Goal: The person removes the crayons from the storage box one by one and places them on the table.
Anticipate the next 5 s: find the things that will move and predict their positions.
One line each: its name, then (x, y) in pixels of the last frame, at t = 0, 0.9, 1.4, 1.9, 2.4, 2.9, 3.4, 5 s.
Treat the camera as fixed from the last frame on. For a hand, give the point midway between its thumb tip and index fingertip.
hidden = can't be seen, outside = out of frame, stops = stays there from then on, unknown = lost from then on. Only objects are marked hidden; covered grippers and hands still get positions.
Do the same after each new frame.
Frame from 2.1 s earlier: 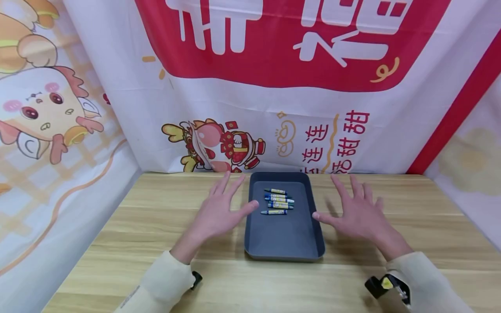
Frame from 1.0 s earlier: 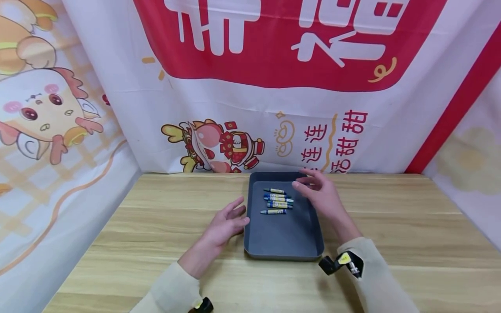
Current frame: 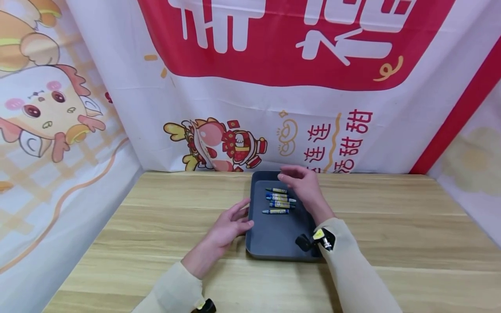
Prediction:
dark green crayon: (277, 190) (277, 190) (276, 190) (276, 191) (275, 183) (280, 179) (297, 178) (330, 184)
right hand: (276, 171) (274, 181) (272, 186) (272, 188) (272, 182) (277, 177) (294, 177) (325, 182)

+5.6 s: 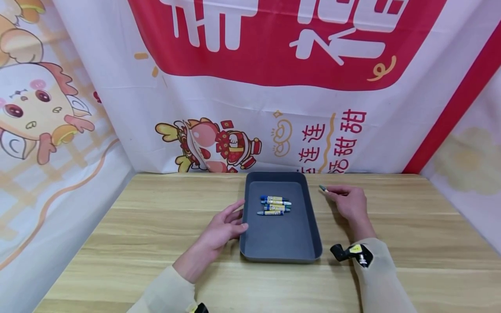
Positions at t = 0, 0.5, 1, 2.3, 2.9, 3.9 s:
right hand: (323, 190) (324, 191) (324, 192) (317, 180) (303, 175) (273, 183)

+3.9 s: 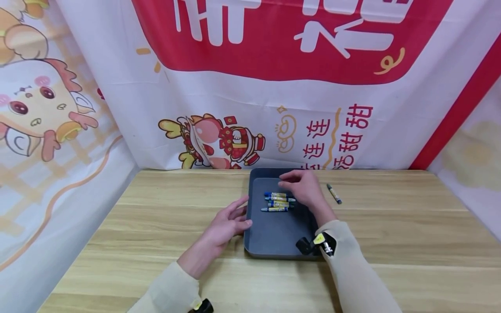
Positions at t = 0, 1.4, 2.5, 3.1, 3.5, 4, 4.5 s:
pale blue crayon: (283, 199) (278, 196) (280, 186) (292, 177) (314, 173) (328, 176) (330, 183)
right hand: (277, 180) (272, 194) (273, 184) (287, 175) (307, 169) (322, 172) (325, 180)

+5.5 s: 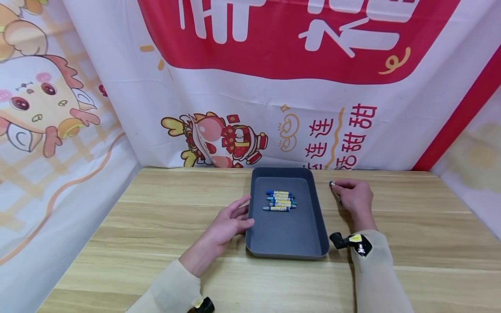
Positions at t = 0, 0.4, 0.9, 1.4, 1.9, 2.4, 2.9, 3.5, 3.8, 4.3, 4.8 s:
right hand: (330, 183) (332, 183) (332, 183) (332, 183) (332, 177) (320, 171) (306, 168) (285, 172) (282, 174) (279, 182) (277, 188)

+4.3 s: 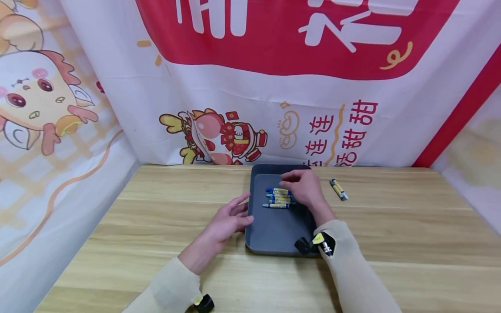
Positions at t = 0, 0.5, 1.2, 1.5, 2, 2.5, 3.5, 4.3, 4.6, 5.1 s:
dark blue crayon: (278, 190) (278, 190) (277, 191) (278, 189) (278, 184) (280, 182) (294, 176) (319, 174) (328, 176) (335, 180)
right hand: (279, 179) (276, 186) (275, 189) (275, 188) (274, 182) (277, 180) (290, 173) (315, 171) (323, 173) (332, 177)

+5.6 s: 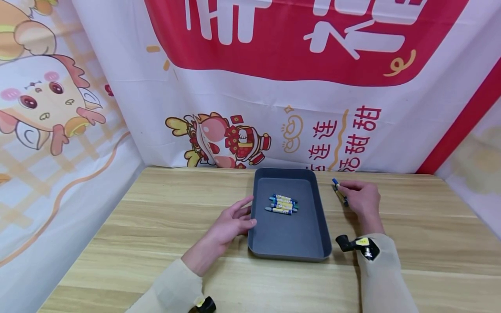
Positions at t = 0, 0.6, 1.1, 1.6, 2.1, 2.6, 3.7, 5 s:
right hand: (336, 183) (340, 184) (341, 187) (341, 186) (342, 182) (326, 172) (282, 169) (277, 193)

